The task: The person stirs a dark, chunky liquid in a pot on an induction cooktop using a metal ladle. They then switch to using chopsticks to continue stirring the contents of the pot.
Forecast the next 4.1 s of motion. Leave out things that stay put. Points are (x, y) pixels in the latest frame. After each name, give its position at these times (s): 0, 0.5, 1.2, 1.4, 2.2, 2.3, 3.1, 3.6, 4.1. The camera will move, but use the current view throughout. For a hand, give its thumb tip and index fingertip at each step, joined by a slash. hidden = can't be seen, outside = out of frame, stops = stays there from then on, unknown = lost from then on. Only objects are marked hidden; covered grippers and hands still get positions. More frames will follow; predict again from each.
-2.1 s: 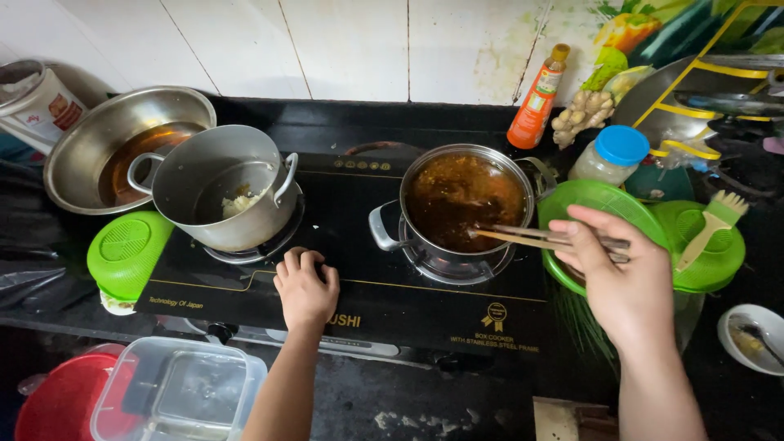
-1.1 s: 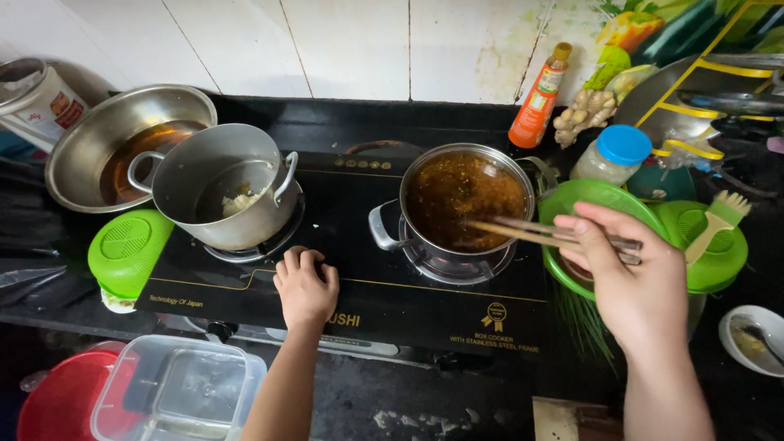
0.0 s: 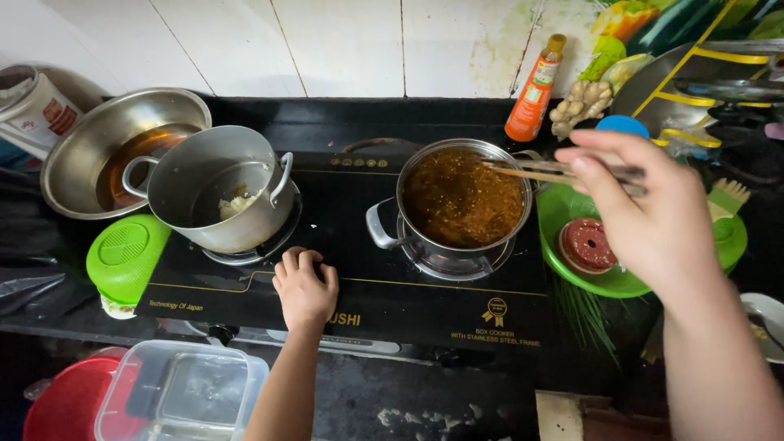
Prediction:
pair of wooden chopsticks: (564, 173) (465, 148) (511, 133) (538, 144) (538, 181) (536, 180) (557, 184) (547, 189) (540, 194)
right hand: (576, 162)/(571, 141) (460, 136)/(448, 116) (504, 118)/(499, 102) (527, 125)/(522, 114) (547, 166)/(537, 139) (546, 165)/(537, 140) (576, 168)/(574, 144) (560, 175)/(558, 151) (545, 184)/(543, 157)

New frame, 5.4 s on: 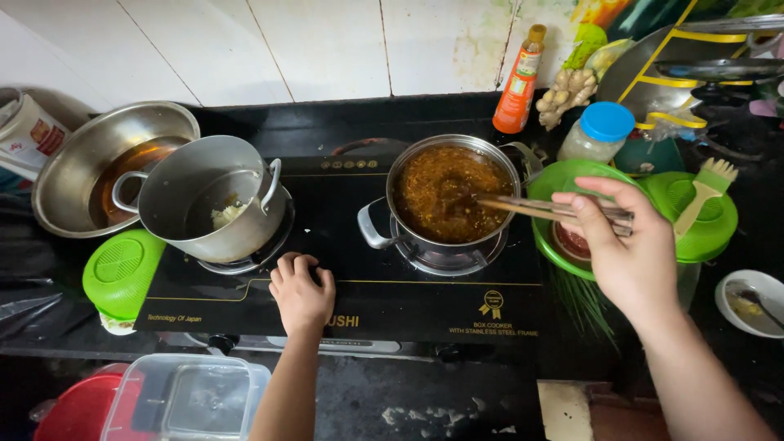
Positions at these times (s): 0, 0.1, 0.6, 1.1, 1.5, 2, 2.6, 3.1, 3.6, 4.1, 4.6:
pair of wooden chopsticks: (555, 211) (556, 213) (556, 211) (471, 222) (479, 172) (501, 218) (466, 185) (474, 225) (541, 203) (570, 207) (565, 207)
right hand: (576, 202)/(576, 186) (577, 202)/(575, 186) (561, 206)/(557, 185) (466, 217)/(457, 193) (482, 169)/(475, 154) (499, 203)/(492, 194) (466, 190)/(462, 177) (473, 208)/(465, 194) (557, 186)/(552, 166) (606, 194)/(601, 177) (599, 195)/(594, 178)

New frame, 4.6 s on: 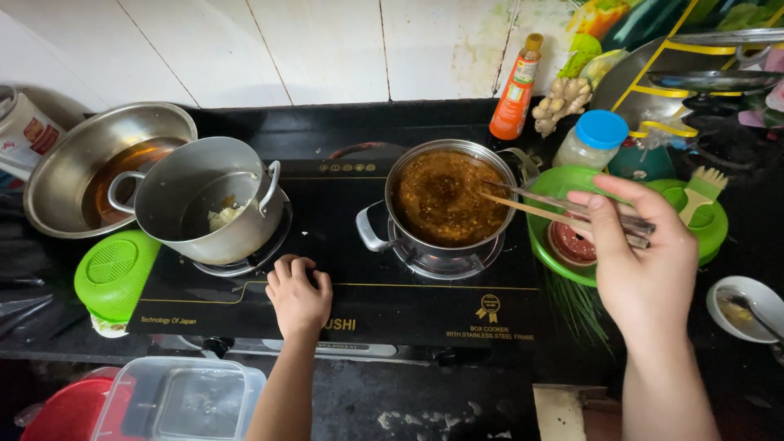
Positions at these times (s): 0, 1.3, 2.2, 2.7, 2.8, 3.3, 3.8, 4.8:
right hand: (598, 200)/(593, 183) (594, 201)/(590, 188) (590, 204)/(584, 191) (587, 203)/(583, 192) (589, 205)/(583, 192) (587, 204)/(584, 193) (585, 206)/(580, 193) (581, 208)/(574, 194)

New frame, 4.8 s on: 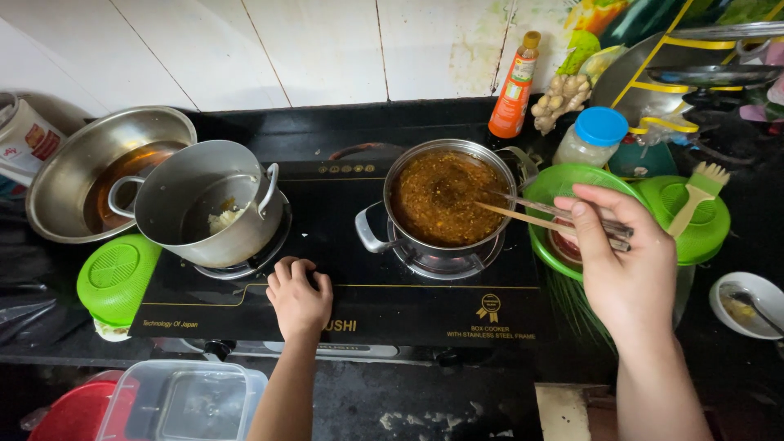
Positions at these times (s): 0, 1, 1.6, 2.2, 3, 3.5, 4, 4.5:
pair of wooden chopsticks: (554, 218) (542, 232) (531, 238) (496, 241) (465, 206) (476, 197) (516, 204) (534, 231)
right hand: (578, 206)/(572, 192) (560, 216)/(555, 200) (538, 223)/(536, 204) (494, 228)/(489, 206) (466, 197)/(463, 185) (476, 189)/(474, 177) (520, 191)/(519, 175) (564, 253)/(559, 230)

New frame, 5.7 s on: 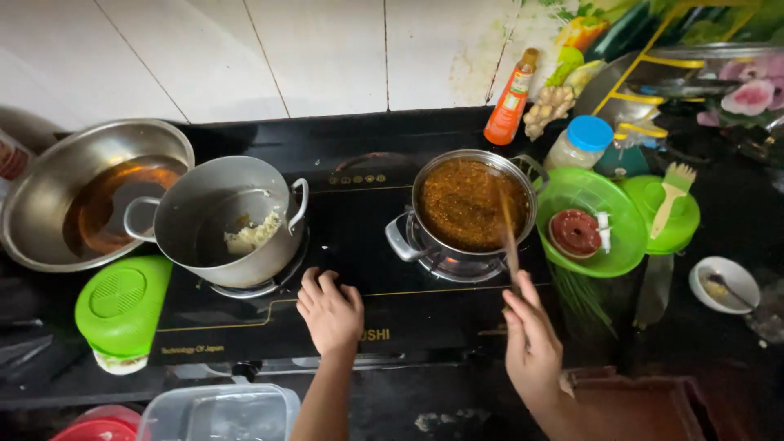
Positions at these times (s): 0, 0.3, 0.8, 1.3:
pair of wooden chopsticks: (510, 243) (505, 250) (528, 245) (523, 243)
right hand: (512, 314)/(507, 292) (505, 320)/(502, 295) (538, 326)/(547, 294) (542, 317)/(543, 288)

